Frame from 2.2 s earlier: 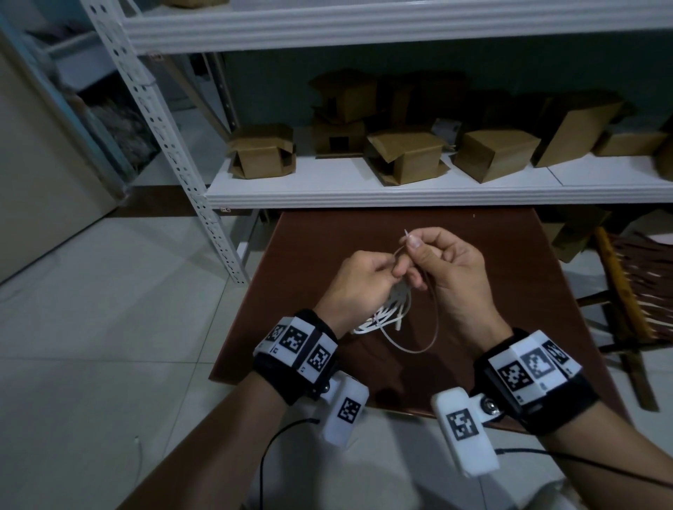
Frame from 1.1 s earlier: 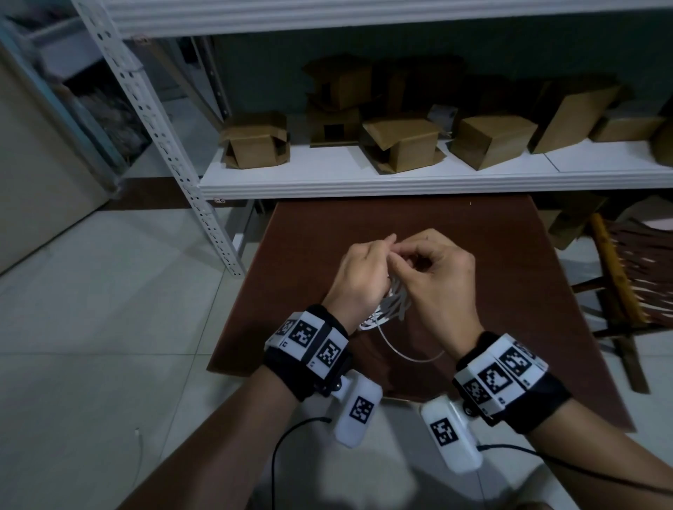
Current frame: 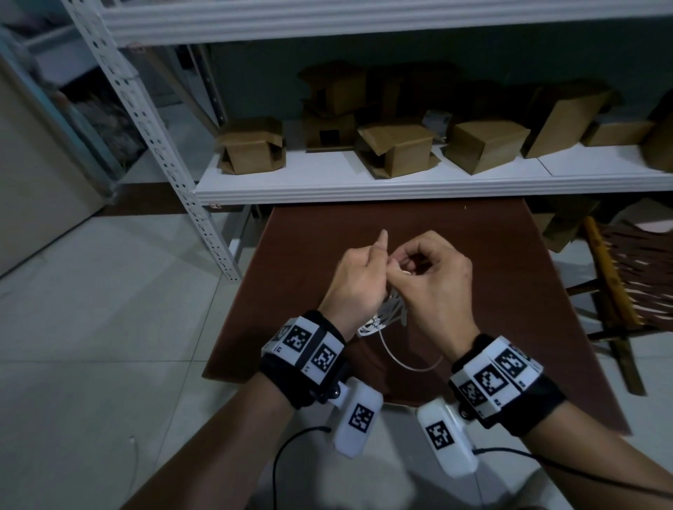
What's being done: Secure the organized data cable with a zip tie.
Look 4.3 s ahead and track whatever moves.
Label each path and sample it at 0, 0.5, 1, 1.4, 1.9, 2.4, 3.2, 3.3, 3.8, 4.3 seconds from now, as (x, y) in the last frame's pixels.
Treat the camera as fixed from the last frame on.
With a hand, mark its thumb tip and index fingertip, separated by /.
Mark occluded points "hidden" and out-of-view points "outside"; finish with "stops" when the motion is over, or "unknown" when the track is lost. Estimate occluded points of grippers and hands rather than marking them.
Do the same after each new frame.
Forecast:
coiled white data cable: (387, 312) (383, 303) (391, 311) (385, 307) (390, 315) (387, 318) (376, 304) stops
white zip tie: (408, 367) (404, 355) (400, 356) (395, 343) (374, 237) (379, 226) (373, 237) (368, 214) (352, 224) (368, 219)
left hand: (378, 239)/(396, 244) (370, 229)/(383, 221) (381, 244)/(403, 246) (379, 231)/(391, 221) (386, 241)/(395, 226) (394, 232)/(412, 253) (372, 220)/(391, 231) (384, 220)/(400, 240) (367, 223)/(377, 210) (389, 219)/(402, 232)

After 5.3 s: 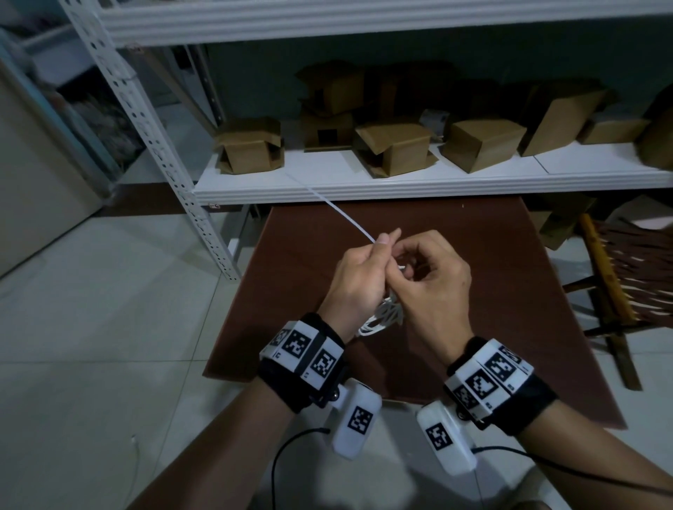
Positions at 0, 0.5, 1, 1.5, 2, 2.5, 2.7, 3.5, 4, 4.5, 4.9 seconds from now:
coiled white data cable: (383, 313) (386, 312) (399, 317) (400, 316) (394, 308) (393, 312) (393, 310) (392, 319) (396, 326) (402, 326) (403, 331)
white zip tie: (349, 219) (348, 219) (389, 225) (399, 221) (372, 232) (360, 250) (360, 252) (383, 246) (403, 231) (396, 245) (416, 236)
left hand: (383, 237)/(397, 233) (384, 236)/(397, 232) (398, 237)/(422, 259) (403, 232)/(431, 267) (395, 235)/(411, 257) (393, 266)/(401, 282) (386, 256)/(396, 272) (397, 273)/(393, 295) (406, 276)/(396, 295) (409, 277)/(415, 299) (413, 275)/(422, 306)
right hand: (387, 255)/(393, 258) (388, 254)/(392, 256) (409, 242)/(411, 245) (417, 243)/(418, 247) (400, 249)/(401, 253) (398, 259)/(395, 258) (403, 260)/(397, 260) (392, 253)/(392, 263) (398, 257)/(396, 262) (396, 256)/(392, 268) (405, 247)/(404, 261)

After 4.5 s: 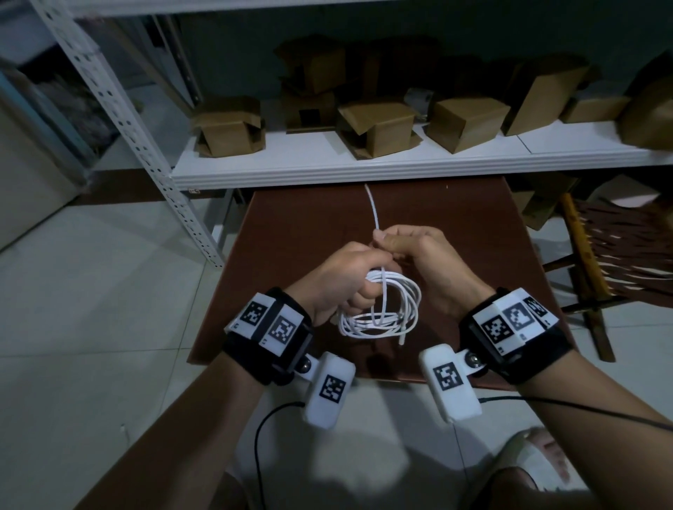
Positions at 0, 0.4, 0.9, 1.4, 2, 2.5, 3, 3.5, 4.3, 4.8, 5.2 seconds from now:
coiled white data cable: (383, 306) (384, 310) (380, 298) (374, 298) (382, 306) (390, 322) (380, 304) (386, 310) (379, 299) (364, 298) (367, 300)
white zip tie: (376, 225) (396, 215) (372, 221) (371, 230) (386, 218) (397, 210) (377, 229) (375, 208) (381, 214) (390, 210) (388, 194)
left hand: (389, 256)/(396, 278) (393, 254)/(402, 285) (385, 244)/(377, 264) (381, 236)/(382, 266) (389, 258)/(408, 268) (399, 281)/(421, 300) (387, 254)/(390, 270) (395, 265)/(392, 274) (392, 253)/(388, 265) (380, 233)/(384, 262) (387, 244)/(396, 266)
right hand: (376, 236)/(373, 248) (385, 227)/(385, 241) (374, 228)/(366, 242) (372, 236)/(370, 243) (384, 230)/(380, 238) (394, 220)/(390, 225) (378, 239)/(374, 249) (383, 232)/(376, 243) (380, 226)/(375, 239) (387, 220)/(387, 238) (384, 223)/(385, 227)

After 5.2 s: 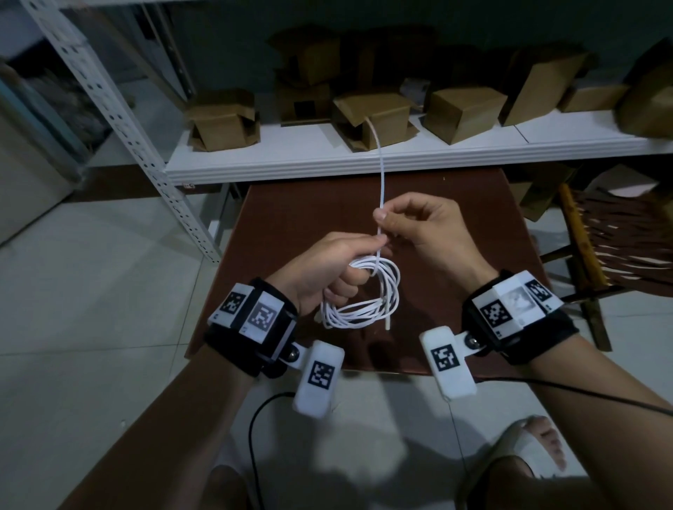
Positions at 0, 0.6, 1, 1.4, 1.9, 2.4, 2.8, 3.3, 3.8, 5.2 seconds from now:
coiled white data cable: (363, 292) (366, 302) (368, 308) (364, 299) (367, 300) (370, 307) (378, 313) (377, 308) (377, 290) (383, 301)
white zip tie: (383, 185) (383, 191) (386, 199) (364, 219) (371, 216) (381, 211) (395, 204) (398, 204) (379, 195) (385, 209)
left hand: (382, 236)/(392, 258) (382, 244)/(399, 256) (388, 255)/(403, 273) (380, 249)/(384, 261) (382, 251)/(387, 263) (388, 258)/(392, 270) (391, 269)/(410, 285) (391, 269)/(410, 284) (393, 243)/(381, 258) (384, 256)/(381, 258)
right hand: (379, 215)/(380, 218) (376, 218)/(378, 222) (380, 215)/(382, 219) (363, 228)/(369, 255) (367, 229)/(372, 247) (379, 230)/(376, 241) (388, 225)/(388, 234) (391, 215)/(391, 225) (380, 217)/(380, 234) (372, 226)/(379, 232)

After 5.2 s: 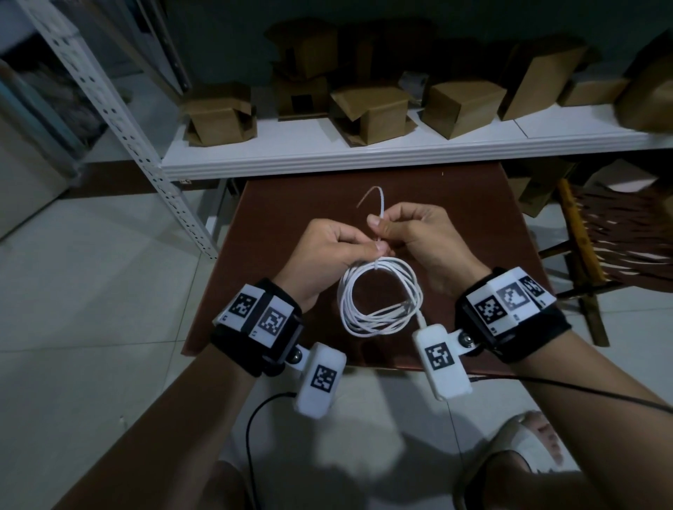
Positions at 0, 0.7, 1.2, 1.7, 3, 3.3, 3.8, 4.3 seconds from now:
coiled white data cable: (380, 297) (384, 311) (376, 314) (372, 293) (373, 266) (354, 245) (362, 250) (366, 272)
white zip tie: (382, 204) (396, 202) (408, 192) (400, 193) (363, 190) (325, 180) (370, 194) (379, 205)
left hand: (380, 251)/(378, 254) (390, 270)/(376, 277) (393, 271)/(379, 277) (388, 246)/(379, 258) (362, 247)/(365, 231) (336, 225)/(337, 212) (350, 248)/(338, 251) (360, 255)/(355, 259)
right hand: (369, 221)/(376, 228) (381, 232)/(385, 239) (387, 231)/(394, 237) (384, 211)/(391, 221) (391, 213)/(386, 223) (376, 231)/(374, 236) (379, 250)/(382, 248) (376, 270)/(382, 274)

